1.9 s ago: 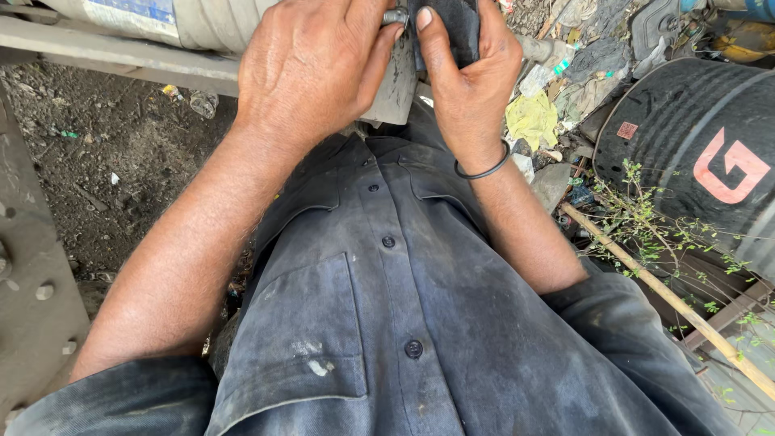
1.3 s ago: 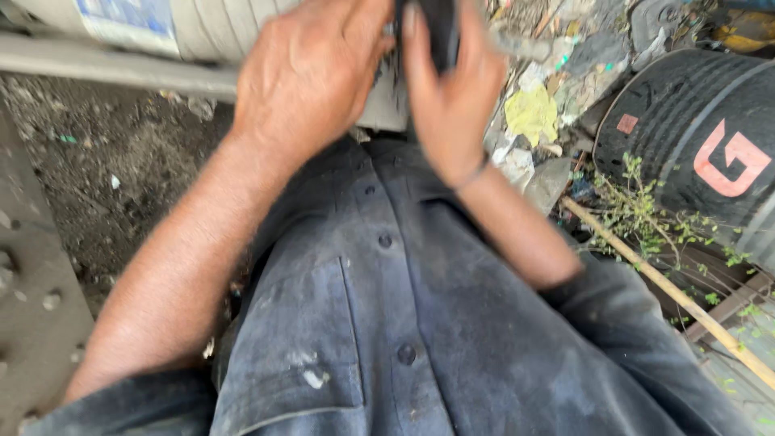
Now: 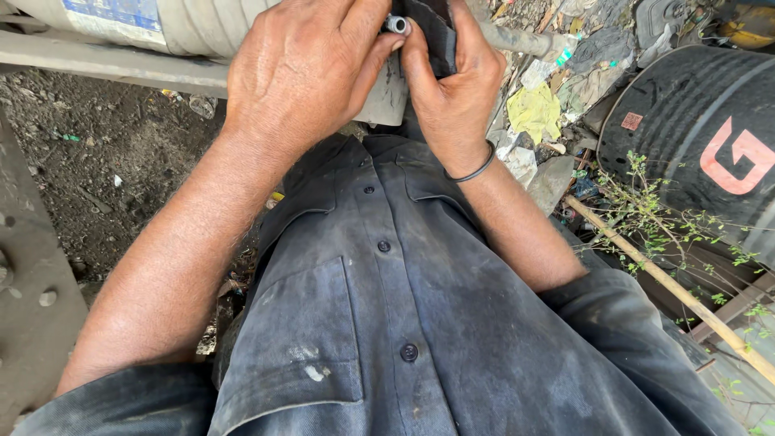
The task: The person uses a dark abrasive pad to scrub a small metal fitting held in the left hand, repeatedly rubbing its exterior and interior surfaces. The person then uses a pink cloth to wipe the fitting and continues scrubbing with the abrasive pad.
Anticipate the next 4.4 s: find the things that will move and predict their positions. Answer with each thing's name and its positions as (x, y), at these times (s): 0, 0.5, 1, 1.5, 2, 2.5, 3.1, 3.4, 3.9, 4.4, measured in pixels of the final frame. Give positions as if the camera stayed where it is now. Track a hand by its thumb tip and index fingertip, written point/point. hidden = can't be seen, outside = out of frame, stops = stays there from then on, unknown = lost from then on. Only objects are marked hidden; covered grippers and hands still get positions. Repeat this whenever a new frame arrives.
dark abrasive pad: (435, 34) (428, 41) (438, 37) (433, 32) (438, 34) (436, 42) (439, 8) (471, 20) (433, 18) (455, 2)
small metal fitting: (396, 24) (399, 24) (375, 20) (390, 17) hidden hidden hidden (397, 10) (393, 16) (397, 17)
left hand: (396, 44)/(379, 0) (387, 49)/(389, 7) (356, 45)/(366, 9) (382, 37)/(378, 7) (382, 29)/(377, 3) (376, 30)/(370, 16) (372, 32)/(374, 10) (375, 28)/outside (374, 16)/outside (376, 31)/(373, 11)
right hand: (411, 32)/outside (406, 34)/outside (415, 34)/(434, 3) (414, 33)/(427, 5) (415, 12)/(425, 7) (417, 7)/(432, 9) outside/(428, 1) (444, 21)/(452, 38) outside outside

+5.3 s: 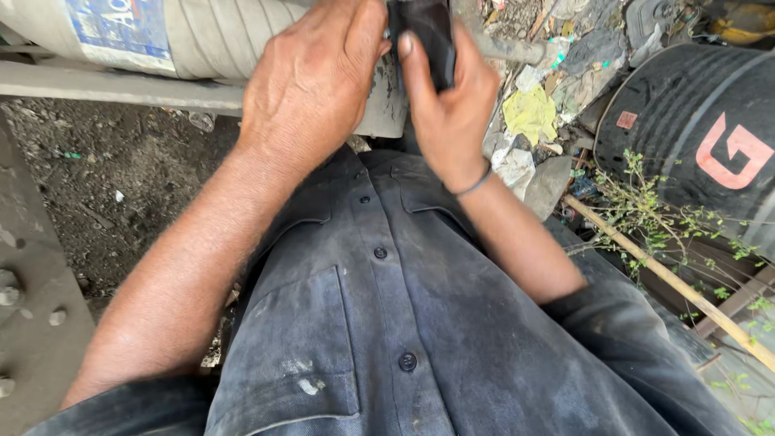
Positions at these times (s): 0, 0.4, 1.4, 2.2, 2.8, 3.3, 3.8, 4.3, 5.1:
dark abrasive pad: (427, 39) (430, 38) (469, 42) (438, 41) (469, 67) (467, 78) (507, 62) (511, 107) (555, 147)
small metal fitting: (386, 34) (384, 24) (392, 32) (398, 45) (393, 41) (379, 37) (379, 18) stops
left hand: (378, 41)/(366, 21) (381, 42)/(366, 23) (382, 53)/(366, 26) (382, 55)/(364, 40) (402, 45)/(386, 27) (398, 40)/(393, 9) (398, 53)/(374, 13) (519, 126)/(493, 85) (515, 144)/(522, 126)
right hand: (402, 11)/(419, 3) (401, 17)/(418, 19) (448, 33)/(454, 27) (427, 45)/(440, 16) (458, 85)/(461, 70) (463, 92)/(502, 38) (505, 79)/(531, 19) (516, 146)/(527, 92) (591, 136)/(599, 91)

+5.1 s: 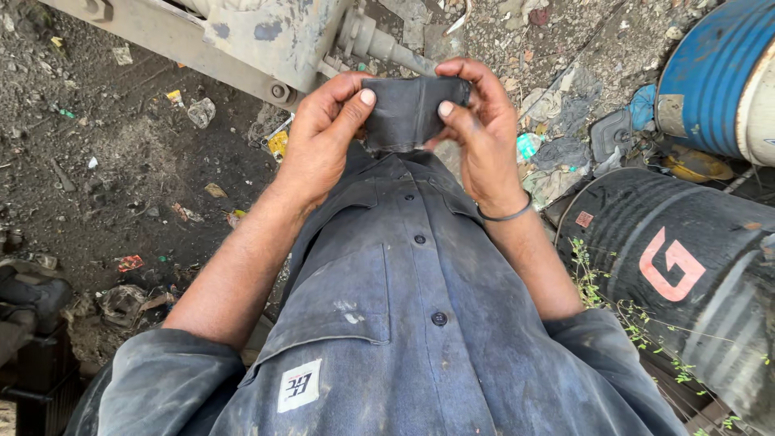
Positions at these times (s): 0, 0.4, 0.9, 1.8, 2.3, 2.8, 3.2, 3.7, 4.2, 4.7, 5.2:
dark abrasive pad: (409, 111) (413, 130) (423, 123) (384, 34) outside outside outside (354, 3) outside outside outside
small metal fitting: outside outside outside outside outside outside outside outside (302, 3) (301, 11) (304, 4)
left hand: (371, 95)/(385, 88) (398, 97)/(394, 78) (411, 128)/(415, 110) (341, 46)/(326, 34) outside outside outside outside outside outside outside
right hand: (437, 105)/(444, 67) (424, 132)/(428, 110) (420, 125)/(435, 107) (373, 20)/(370, 13) outside outside outside outside outside outside outside

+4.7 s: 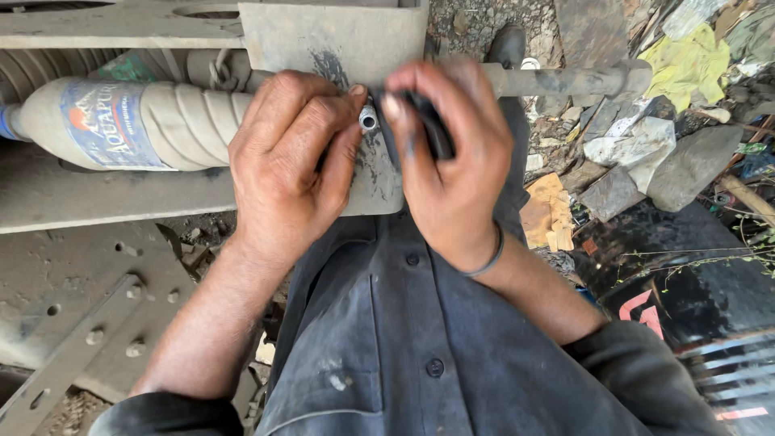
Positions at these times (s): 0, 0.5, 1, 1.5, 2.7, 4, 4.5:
dark abrasive pad: (418, 124) (414, 97) (420, 92) (412, 94) (419, 127) (429, 123) (426, 129)
left hand: (358, 112)/(351, 102) (351, 104)/(352, 85) (354, 105)/(346, 100) (373, 118)/(355, 95) (363, 117)/(359, 94) (383, 129)/(363, 106) (367, 121)/(361, 102)
right hand: (394, 84)/(399, 68) (384, 67)/(393, 57) (375, 63)/(380, 40) (374, 71)/(388, 56) (394, 99)/(403, 83) (398, 106)/(412, 96) (398, 111)/(411, 99)

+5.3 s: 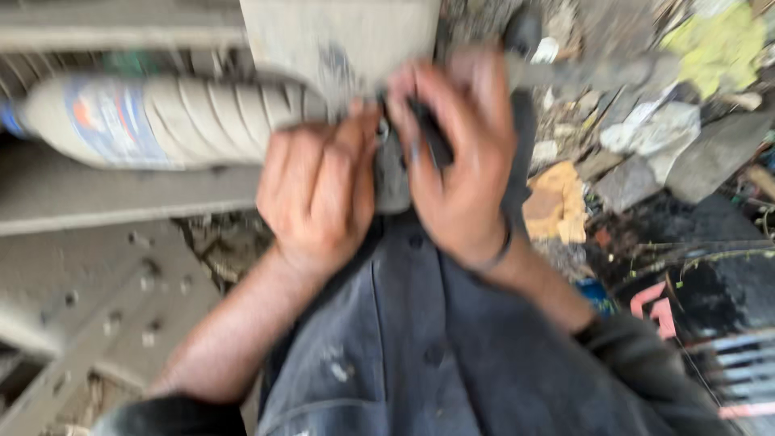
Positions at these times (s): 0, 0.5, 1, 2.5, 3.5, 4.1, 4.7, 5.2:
dark abrasive pad: (424, 131) (422, 166) (418, 143) (430, 137) (420, 119) (427, 171) (432, 115) (422, 144)
small metal fitting: (383, 128) (380, 152) (380, 149) (380, 129) (385, 136) (381, 155) (380, 107) (382, 133)
left hand: (364, 135)/(365, 123) (365, 141)/(365, 125) (367, 139)/(366, 130) (374, 133)/(368, 112) (366, 128)/(365, 117) (378, 131)/(377, 101) (357, 127)/(359, 111) (367, 136)/(369, 110)
right hand: (398, 104)/(401, 91) (400, 120)/(404, 89) (398, 115)/(402, 83) (399, 101)/(407, 83) (398, 101)/(401, 83) (398, 98)/(404, 60) (400, 105)/(402, 77) (399, 113)/(400, 69)

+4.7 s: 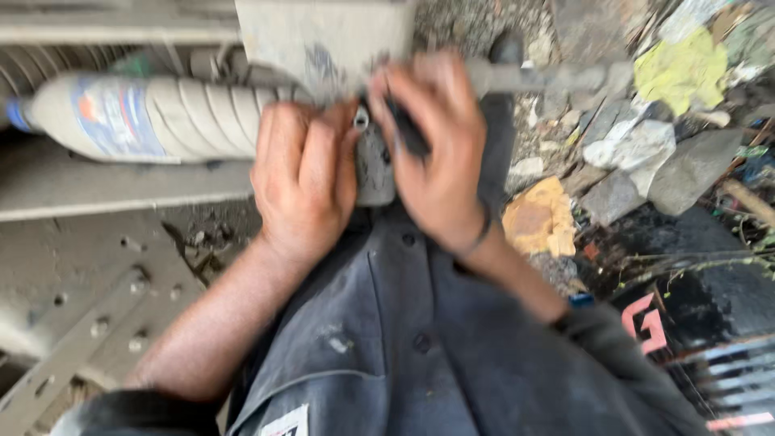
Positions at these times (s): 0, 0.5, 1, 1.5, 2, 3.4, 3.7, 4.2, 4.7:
dark abrasive pad: (406, 126) (397, 151) (413, 184) (432, 134) (412, 137) (430, 157) (419, 143) (421, 142) (404, 149)
small metal fitting: (361, 120) (362, 141) (361, 131) (361, 131) (360, 134) (358, 139) (361, 136) (362, 136) (364, 143)
left hand: (341, 138)/(342, 123) (349, 145)/(349, 121) (349, 140)/(347, 123) (350, 146)/(347, 127) (357, 140)/(349, 114) (347, 146)/(345, 121) (353, 142)/(349, 121) (356, 140)/(353, 118) (354, 132)/(351, 108)
right hand: (379, 119)/(378, 93) (377, 125)/(375, 85) (376, 136)/(380, 115) (400, 121)/(411, 112) (376, 121)/(385, 106) (393, 131)/(398, 115) (390, 130)/(400, 114) (386, 124)/(398, 115) (382, 113)/(386, 91)

